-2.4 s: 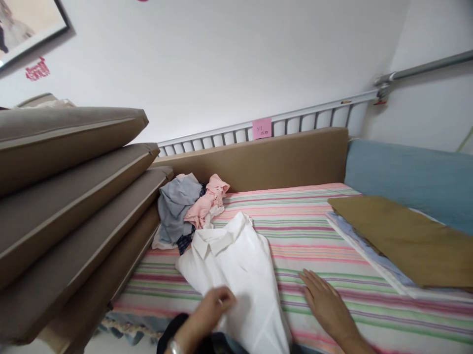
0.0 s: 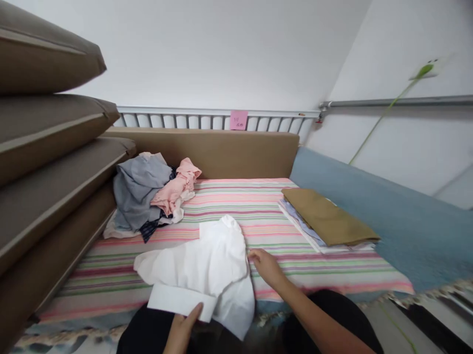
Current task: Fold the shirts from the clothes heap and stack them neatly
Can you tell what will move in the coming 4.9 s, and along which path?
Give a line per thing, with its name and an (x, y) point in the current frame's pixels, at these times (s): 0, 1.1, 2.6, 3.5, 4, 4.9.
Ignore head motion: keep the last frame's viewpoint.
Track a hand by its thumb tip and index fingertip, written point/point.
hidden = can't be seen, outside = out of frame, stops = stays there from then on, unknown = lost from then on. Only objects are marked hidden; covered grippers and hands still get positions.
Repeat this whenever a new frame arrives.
white short-sleeved collared shirt: (207, 273) (210, 268) (214, 280) (222, 234) (242, 231) (230, 232)
right hand: (254, 259)/(246, 260) (244, 231)/(240, 231) (229, 249)/(234, 258) (326, 166)/(330, 179) (284, 151)/(292, 162) (269, 246)/(271, 251)

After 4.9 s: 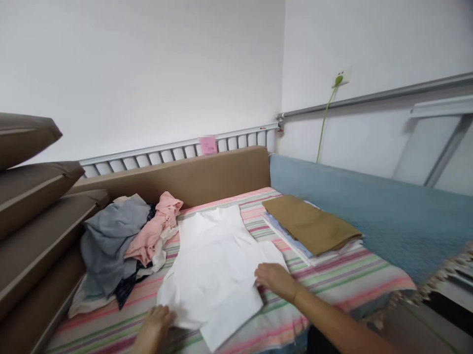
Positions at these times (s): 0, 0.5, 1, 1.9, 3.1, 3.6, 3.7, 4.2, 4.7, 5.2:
white short-sleeved collared shirt: (216, 267) (217, 276) (218, 277) (228, 267) (228, 267) (228, 267) (228, 267) (224, 264) (212, 240) (221, 252)
left hand: (167, 321)/(177, 319) (145, 345)/(149, 340) (147, 331)/(147, 333) (215, 251)/(213, 244) (202, 241)/(199, 232) (187, 332)/(187, 309) (209, 314)/(208, 291) (238, 276)/(235, 264) (247, 221)/(241, 218) (231, 208)/(228, 209)
right hand: (254, 277)/(258, 281) (289, 262)/(285, 268) (294, 263)/(292, 261) (247, 271)/(239, 260) (249, 260)/(245, 248) (274, 241)/(278, 240) (276, 244)/(281, 250) (276, 250)/(272, 249) (250, 267)/(241, 254) (239, 269)/(229, 254)

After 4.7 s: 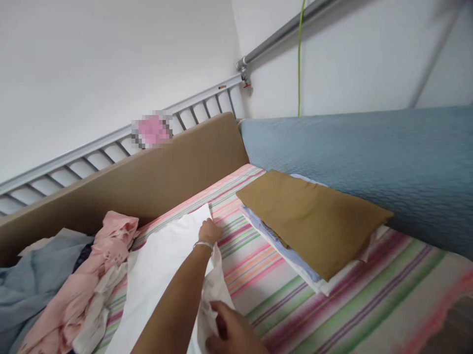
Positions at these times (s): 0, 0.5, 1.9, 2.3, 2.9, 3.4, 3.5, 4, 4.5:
white short-sleeved collared shirt: (166, 280) (184, 294) outside outside outside (175, 331) (177, 334) outside outside
left hand: (220, 226)/(213, 222) (195, 213)/(194, 215) (163, 346)/(160, 318) outside outside outside (156, 332)/(159, 310) outside outside
right hand: (214, 343)/(204, 308) outside/(181, 318) outside outside outside outside/(193, 312) outside/(189, 313) (229, 330)/(202, 316) outside

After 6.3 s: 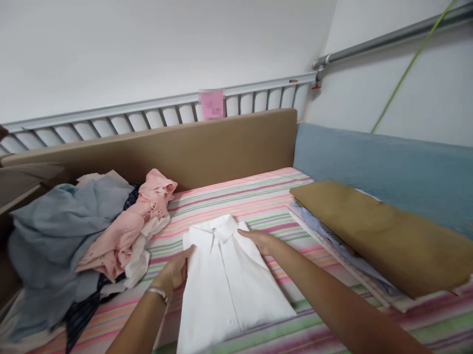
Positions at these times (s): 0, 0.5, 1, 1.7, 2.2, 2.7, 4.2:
left hand: (199, 248)/(200, 254) (187, 248)/(189, 256) (190, 240)/(190, 247) (186, 244)/(188, 248) (183, 244)/(183, 247) (193, 242)/(191, 238) (201, 259)/(198, 245)
right hand: (237, 233)/(236, 243) (240, 231)/(243, 236) (242, 230)/(244, 235) (243, 232)/(244, 236) (246, 231)/(245, 235) (241, 225)/(246, 221) (244, 227)/(247, 224)

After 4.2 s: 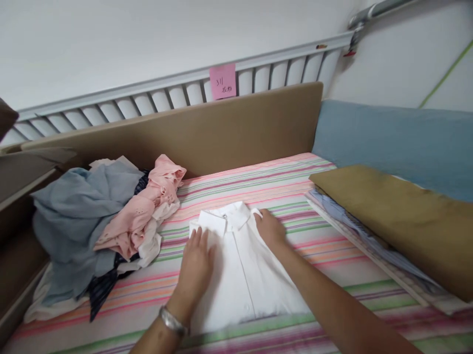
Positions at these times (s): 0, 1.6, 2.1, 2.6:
white short-sleeved collared shirt: (240, 267) outside outside outside
right hand: (257, 214)/(260, 212) outside outside outside

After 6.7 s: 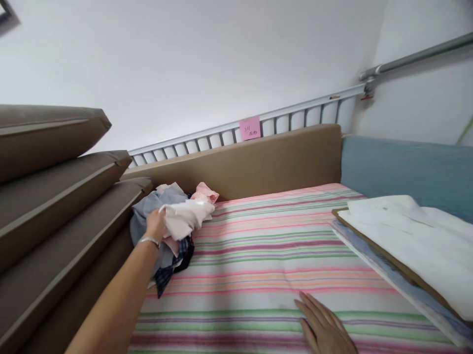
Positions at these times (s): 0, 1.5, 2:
white garment with thin loops: (186, 215) outside (193, 285)
right hand: (302, 323)/(295, 302) (262, 289)/(265, 280) (303, 214)/(294, 204)

